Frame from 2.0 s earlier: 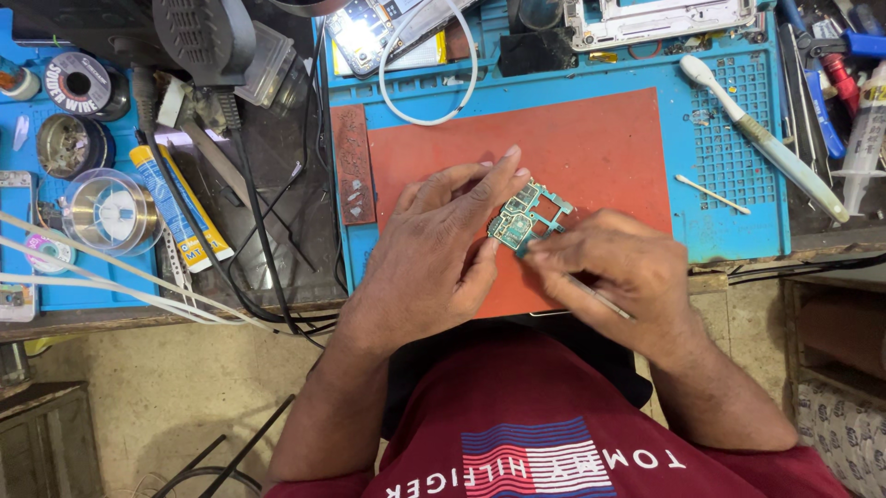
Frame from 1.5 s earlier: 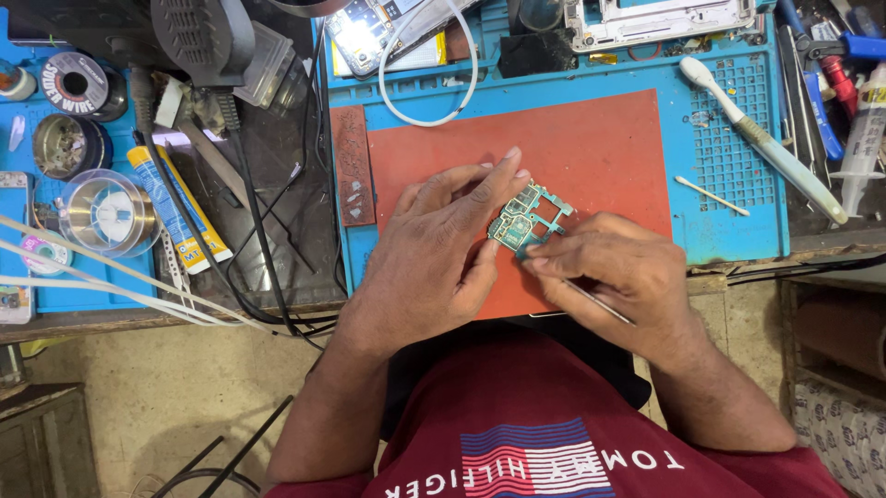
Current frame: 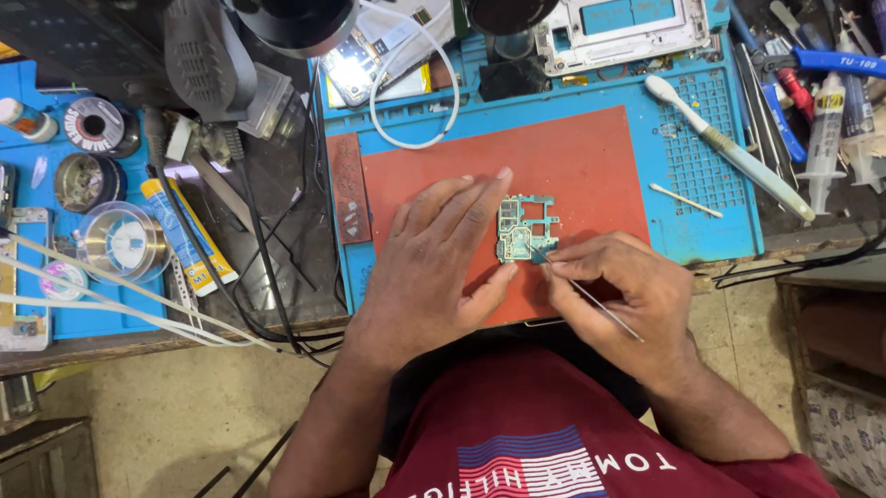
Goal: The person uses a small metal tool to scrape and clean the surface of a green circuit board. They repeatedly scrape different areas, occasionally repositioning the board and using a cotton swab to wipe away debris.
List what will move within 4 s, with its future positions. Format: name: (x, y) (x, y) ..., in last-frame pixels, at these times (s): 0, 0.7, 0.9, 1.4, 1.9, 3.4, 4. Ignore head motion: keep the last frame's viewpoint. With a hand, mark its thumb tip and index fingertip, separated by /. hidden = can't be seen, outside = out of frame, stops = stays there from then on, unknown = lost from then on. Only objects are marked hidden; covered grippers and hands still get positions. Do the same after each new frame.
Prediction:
green circuit board: (525, 230) (502, 216) (500, 215) (495, 210) (513, 215) stops
thin metal scraping tool: (588, 296) (553, 284) (552, 281) (548, 274) (569, 277) (566, 263) (559, 268)
left hand: (512, 273)/(500, 168) (495, 259)/(478, 189) (494, 256)/(477, 188) (488, 251)/(471, 183) (504, 260)/(487, 191) (509, 261)/(491, 183) (505, 261)/(492, 194)
right hand: (552, 275)/(564, 268) (532, 263)/(532, 252) (530, 259)/(531, 248) (521, 263)/(524, 251) (537, 268)/(539, 253) (539, 254)/(539, 237) (530, 256)/(534, 241)

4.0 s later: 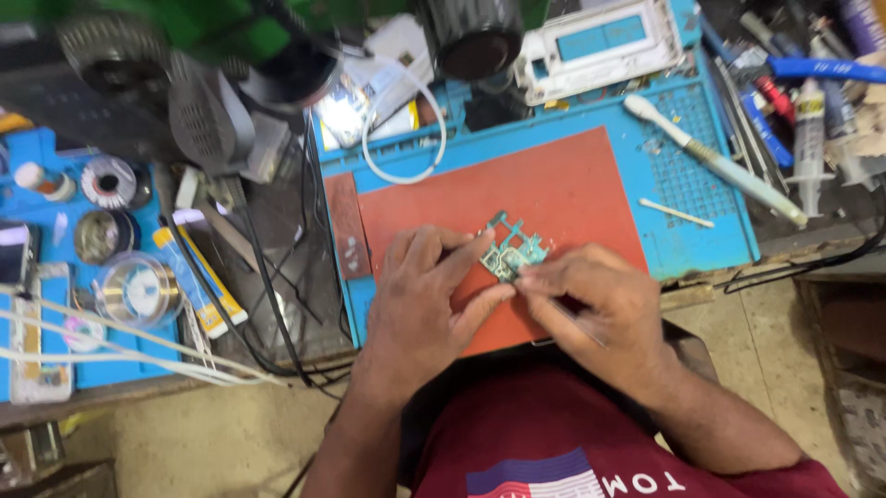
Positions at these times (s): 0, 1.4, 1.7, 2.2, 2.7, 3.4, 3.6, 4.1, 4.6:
green circuit board: (509, 250) (534, 270) (526, 262) (501, 247) (506, 244) (521, 252) (522, 253) (523, 256) (516, 245)
thin metal scraping tool: (559, 302) (617, 314) (591, 303) (557, 294) (570, 286) (586, 287) (587, 289) (584, 300) (573, 289)
left hand: (506, 298)/(488, 234) (535, 309)/(515, 225) (534, 304)/(505, 213) (512, 296)/(479, 200) (521, 292)/(483, 198) (537, 302)/(494, 207) (536, 303)/(495, 207) (535, 304)/(501, 212) (529, 295)/(495, 201)
right hand: (531, 291)/(533, 277) (591, 300)/(588, 280) (565, 292)/(563, 275) (539, 276)/(536, 256) (543, 280)/(541, 262) (561, 282)/(556, 263) (560, 284)/(556, 264) (560, 283)/(556, 267) (547, 280)/(545, 257)

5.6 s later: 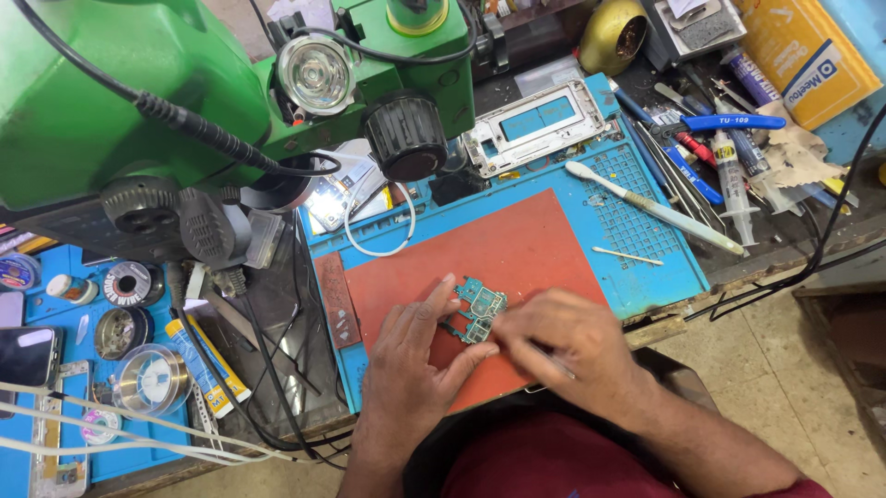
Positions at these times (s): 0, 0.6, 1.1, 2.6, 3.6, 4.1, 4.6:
green circuit board: (475, 310) (475, 311) (480, 312) (476, 302) (490, 324) (490, 301) (480, 284)
thin metal scraping tool: (532, 346) (532, 341) (530, 353) (535, 326) (546, 353) (546, 328) (534, 308)
left hand: (493, 353)/(446, 274) (496, 353)/(449, 275) (499, 353)/(453, 276) (491, 344)/(452, 270) (505, 359)/(466, 288) (502, 335)/(466, 264) (493, 318)/(459, 250)
right hand: (507, 338)/(501, 324) (510, 338)/(505, 325) (510, 344)/(506, 329) (511, 317)/(506, 301) (523, 346)/(522, 326) (522, 316)/(522, 300) (513, 299)/(511, 283)

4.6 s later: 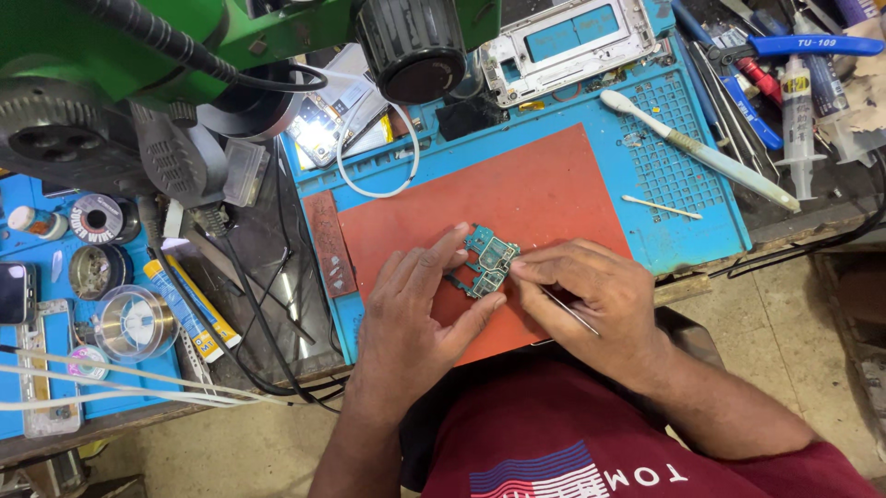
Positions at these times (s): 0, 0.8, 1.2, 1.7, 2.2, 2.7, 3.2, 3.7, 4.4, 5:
green circuit board: (486, 263) (485, 265) (492, 268) (483, 275) (482, 283) (482, 288) (486, 290) (474, 278) (471, 267) (482, 275)
thin metal scraping tool: (547, 293) (534, 306) (544, 311) (543, 312) (557, 314) (558, 314) (558, 322) (539, 307) (538, 293) (541, 317)
left hand: (498, 300)/(462, 223) (498, 304)/(461, 225) (503, 309)/(469, 228) (497, 316)/(461, 236) (495, 324)/(456, 242) (498, 330)/(457, 247) (501, 330)/(461, 249) (489, 318)/(450, 241) (483, 310)/(446, 232) (495, 318)/(459, 238)
right hand: (522, 281)/(522, 264) (509, 298)/(510, 280) (519, 303)/(519, 288) (518, 306)/(515, 289) (523, 317)/(518, 291) (535, 311)/(530, 286) (533, 317)/(533, 293) (515, 299)/(515, 280) (516, 290)/(511, 269) (521, 309)/(517, 290)

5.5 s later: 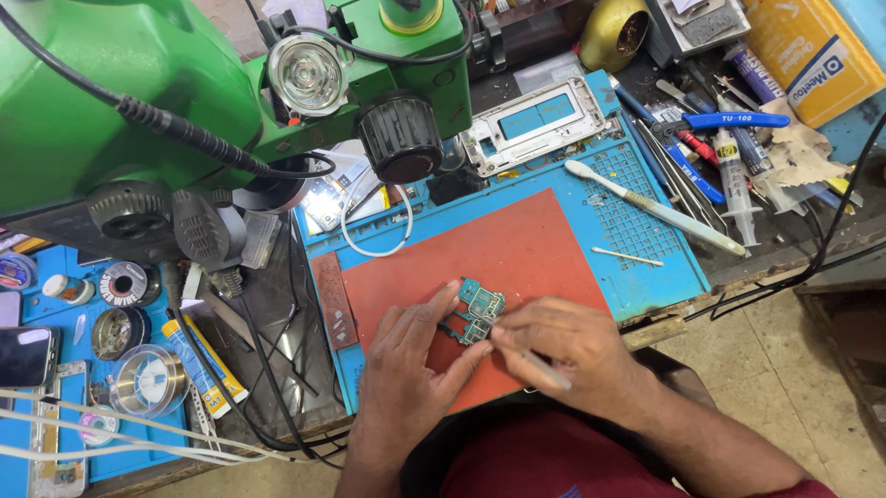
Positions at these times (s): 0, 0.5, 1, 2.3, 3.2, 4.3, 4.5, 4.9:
green circuit board: (473, 313) (473, 312) (477, 313) (485, 307) (488, 301) (480, 303) stops
thin metal scraping tool: (523, 351) (527, 344) (532, 341) (541, 337) (542, 331) (533, 329) stops
right hand: (501, 348)/(499, 330) (509, 340)/(503, 322) (515, 340)/(508, 320) (519, 334)/(513, 317) (518, 331)/(514, 312) (506, 330)/(506, 310) (506, 327)/(510, 308) (504, 333)/(503, 311)

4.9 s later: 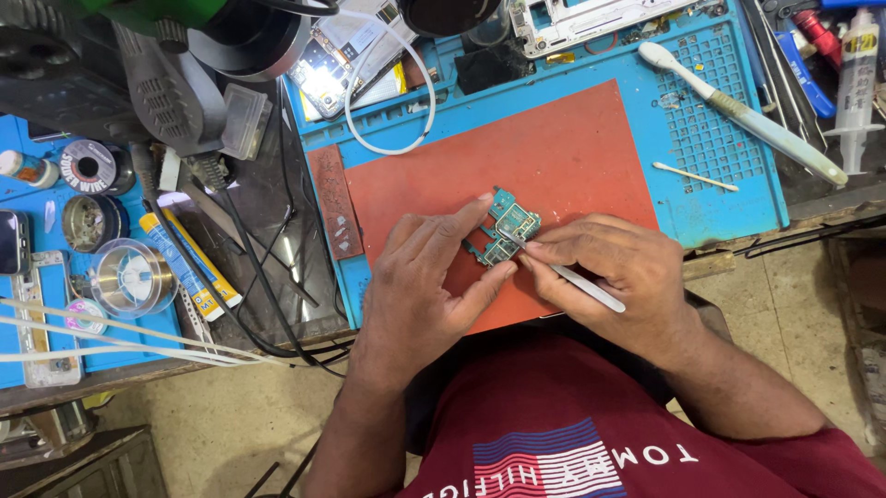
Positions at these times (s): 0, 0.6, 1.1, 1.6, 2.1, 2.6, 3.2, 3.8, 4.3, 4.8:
green circuit board: (504, 230) (506, 227) (505, 229) (513, 227) (515, 231) (501, 227) (493, 241) (490, 261) (490, 267) (484, 255)
thin metal scraping tool: (561, 270) (561, 270) (562, 273) (578, 264) (646, 255) (614, 273) (593, 310) (589, 282) (561, 295) (549, 283)
left hand: (510, 271)/(483, 194) (512, 268)/(486, 194) (509, 270)/(485, 194) (516, 271)/(496, 193) (511, 270)/(498, 192) (508, 280)/(499, 208) (509, 294)/(493, 285) (494, 290)/(453, 202) (488, 299)/(468, 216) (482, 287)/(464, 206)
right hand: (530, 268)/(533, 242) (530, 263)/(537, 241) (536, 265)/(542, 243) (546, 264)/(555, 243) (614, 247)/(616, 230) (579, 273)/(582, 254) (568, 316)/(544, 289) (564, 275)/(561, 254) (540, 291)/(529, 271) (529, 282)/(518, 262)

